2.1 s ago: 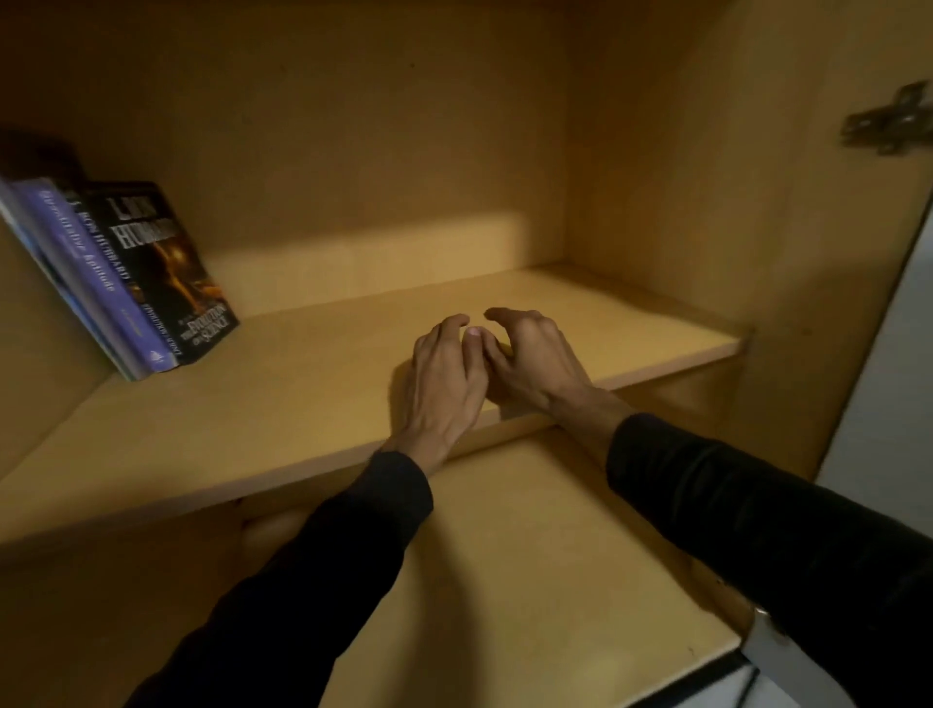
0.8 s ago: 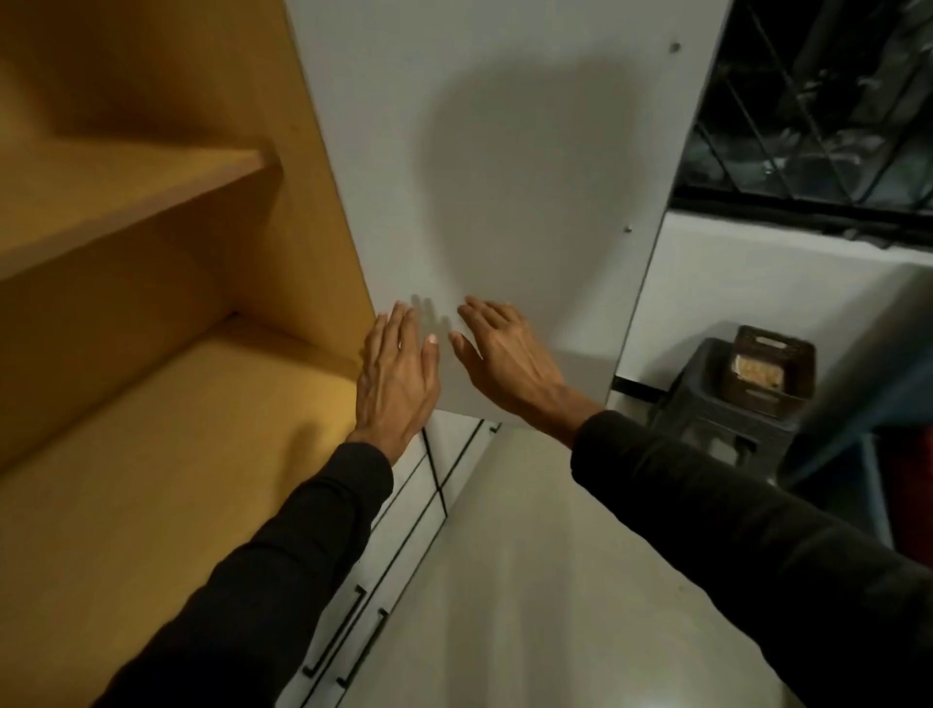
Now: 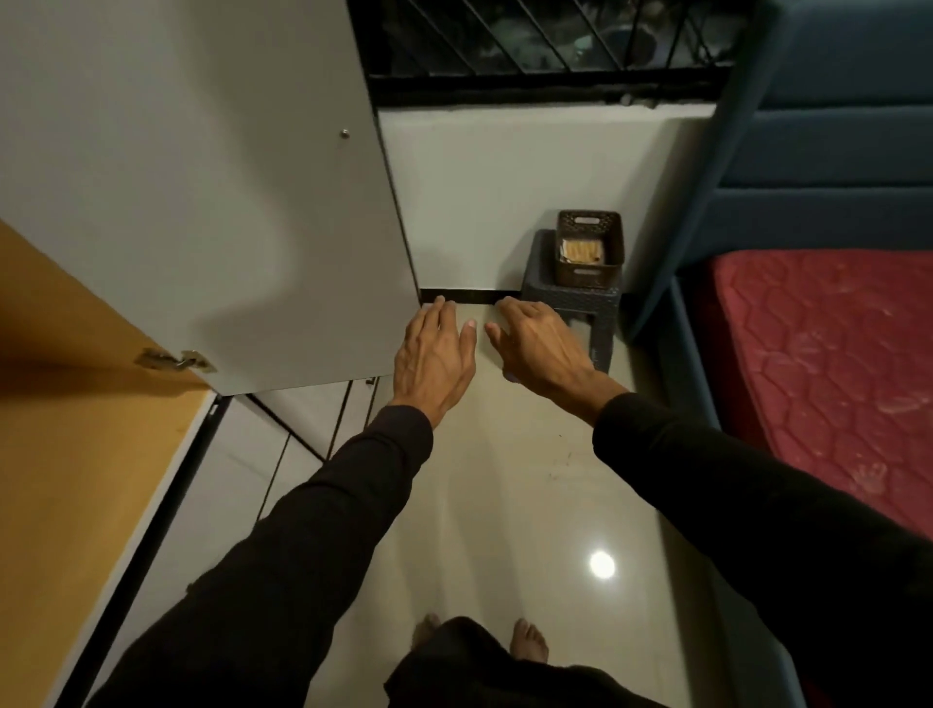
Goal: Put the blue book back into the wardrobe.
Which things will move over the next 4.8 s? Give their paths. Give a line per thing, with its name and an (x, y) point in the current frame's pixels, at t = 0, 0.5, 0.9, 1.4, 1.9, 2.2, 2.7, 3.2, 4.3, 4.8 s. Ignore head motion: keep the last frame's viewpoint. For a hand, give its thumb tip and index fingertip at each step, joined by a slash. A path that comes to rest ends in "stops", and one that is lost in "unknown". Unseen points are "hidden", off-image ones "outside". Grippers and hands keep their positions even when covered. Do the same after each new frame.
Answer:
left hand: (468, 322)/(447, 300) (513, 298)/(501, 279) (578, 316)/(571, 301) (756, 386)/(744, 364) outside/(920, 475) outside outside outside outside (906, 599)/(919, 606)
right hand: (490, 328)/(502, 313) (540, 309)/(551, 305) (605, 333)/(617, 340) (801, 426)/(818, 437) outside outside outside outside outside outside

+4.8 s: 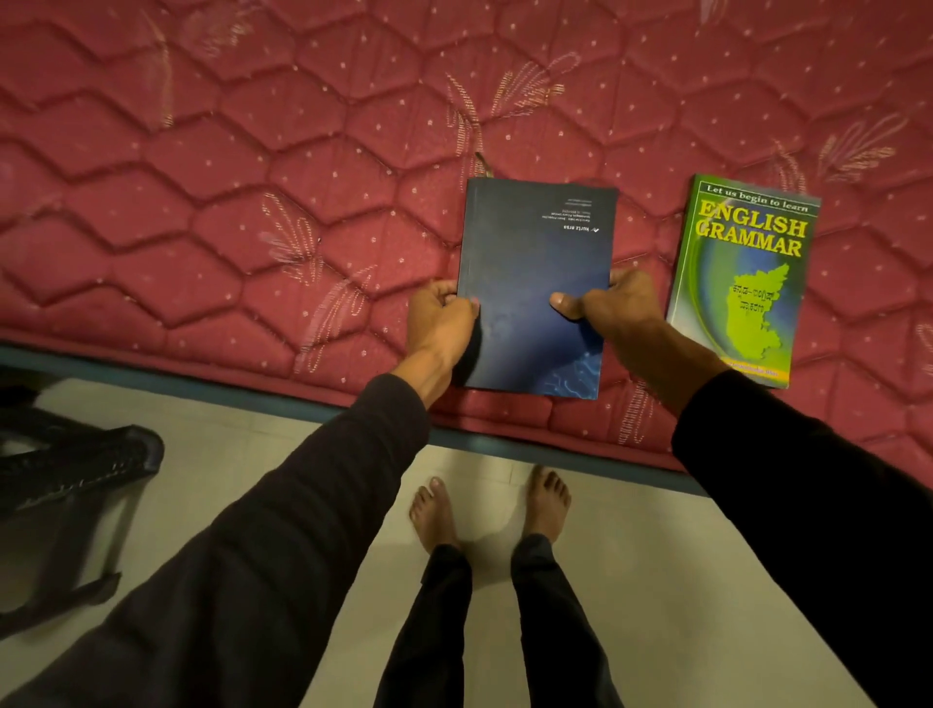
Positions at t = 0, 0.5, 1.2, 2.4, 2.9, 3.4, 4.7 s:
dark blue hardcover book: (535, 288) (442, 394) outside hidden hidden hidden hidden
left hand: (469, 307)/(480, 296) (381, 394)/(376, 395) unknown
right hand: (548, 303)/(571, 296) (474, 397)/(494, 374) outside/(117, 587) unknown

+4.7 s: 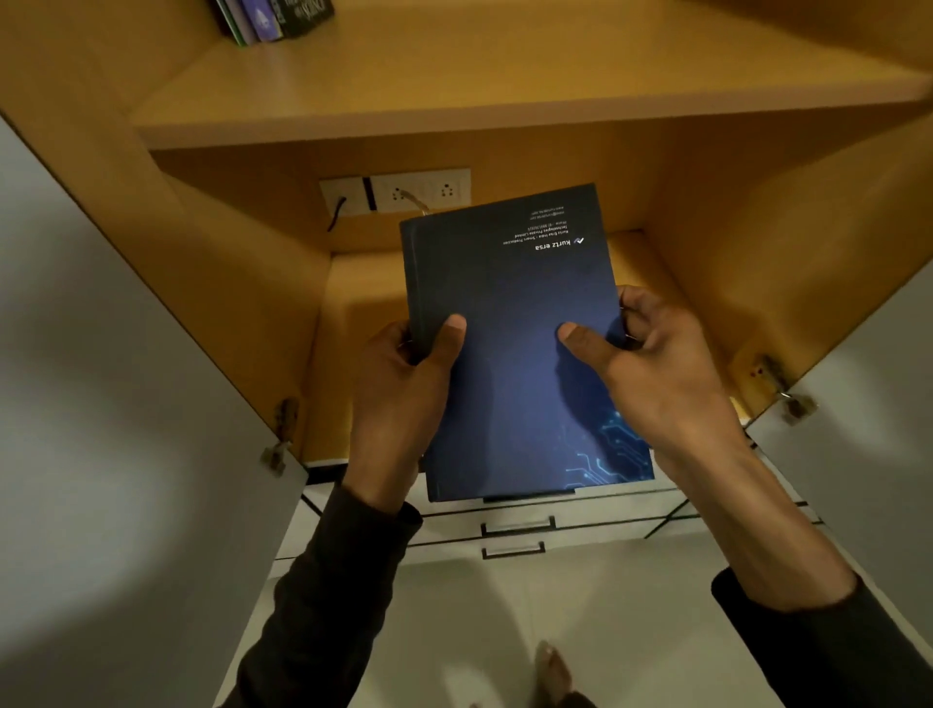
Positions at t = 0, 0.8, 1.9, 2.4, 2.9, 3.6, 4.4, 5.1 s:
dark blue hardcover book: (525, 346) (508, 195) outside outside outside outside outside outside
left hand: (460, 314)/(461, 325) (454, 161)/(446, 166) outside outside outside outside outside outside
right hand: (566, 327)/(580, 323) (551, 154)/(555, 136) outside outside (306, 15)/outside (289, 19)/outside (300, 22)/outside (299, 12)/outside

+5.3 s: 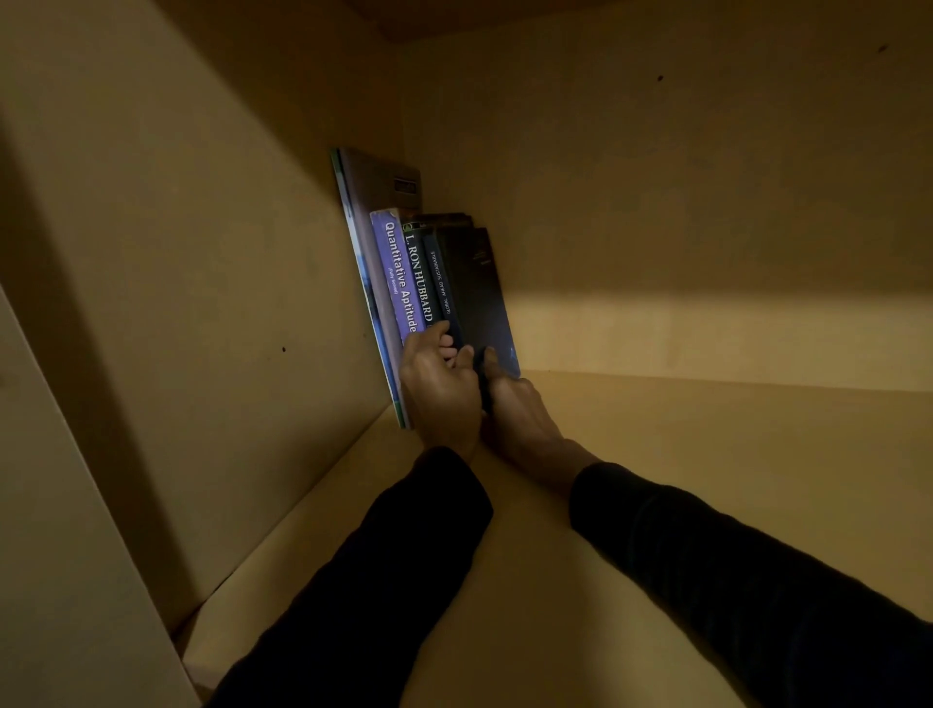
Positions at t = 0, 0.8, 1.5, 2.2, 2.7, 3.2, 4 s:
left hand: (463, 346)/(443, 321) (474, 343)/(476, 332) (513, 381)/(524, 365) (646, 442)/(645, 411) (785, 522)/(763, 469) outside unknown
right hand: (464, 409)/(488, 342) (492, 403)/(486, 377) (543, 409)/(556, 381) (703, 471)/(705, 440) (863, 558)/(869, 525) outside unknown

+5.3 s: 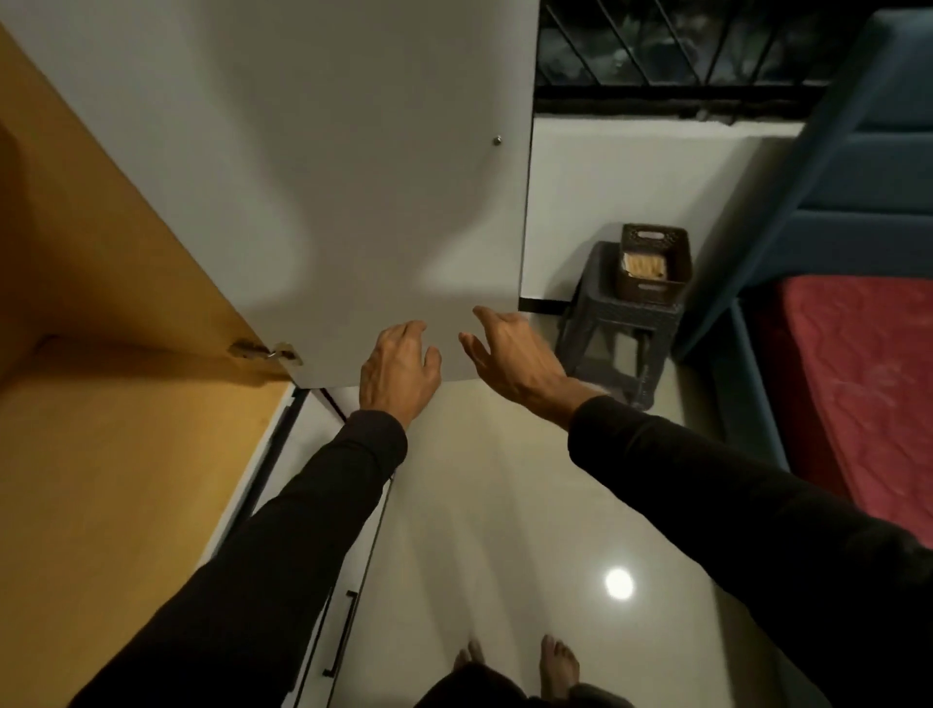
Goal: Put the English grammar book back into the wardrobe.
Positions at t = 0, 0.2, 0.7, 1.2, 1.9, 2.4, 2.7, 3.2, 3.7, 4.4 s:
left hand: (432, 345)/(419, 322) (479, 355)/(470, 332) (604, 379)/(597, 361) (789, 443)/(778, 421) outside outside outside outside outside outside
right hand: (463, 333)/(478, 318) (507, 346)/(524, 334) (660, 382)/(668, 384) (893, 465)/(910, 466) outside outside outside outside outside outside

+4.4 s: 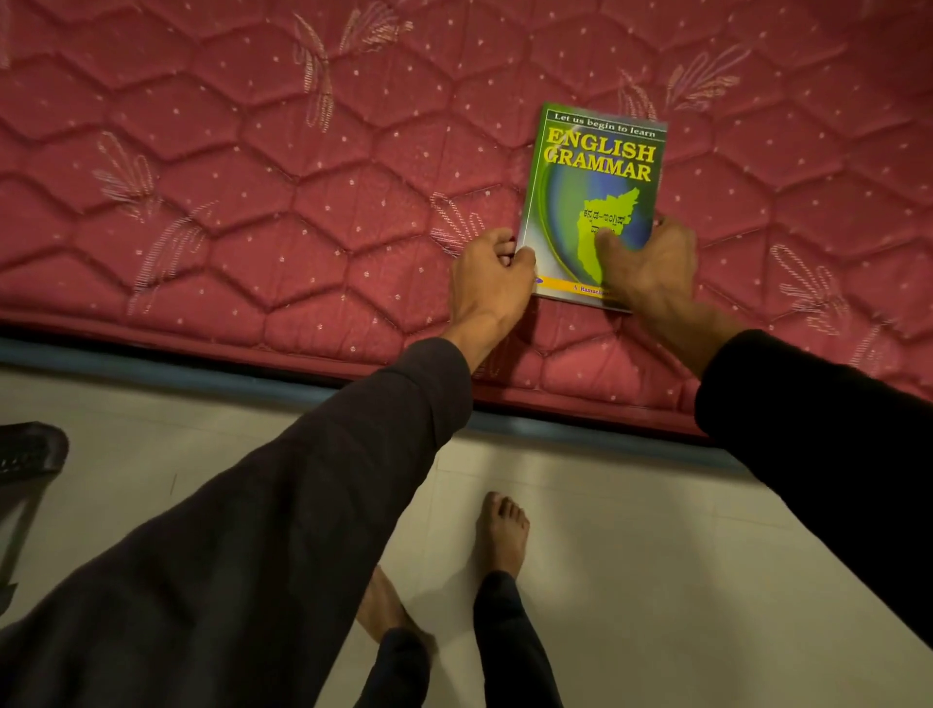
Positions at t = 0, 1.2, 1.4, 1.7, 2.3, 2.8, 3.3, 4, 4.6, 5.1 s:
green English grammar book: (592, 206) (254, 374) (133, 423) outside hidden hidden hidden hidden hidden hidden
left hand: (521, 251)/(514, 237) (278, 368)/(271, 372) (205, 402)/(196, 389) outside unknown
right hand: (597, 221)/(625, 232) (386, 372)/(400, 325) (328, 398)/(335, 341) (139, 468)/(162, 391) unknown

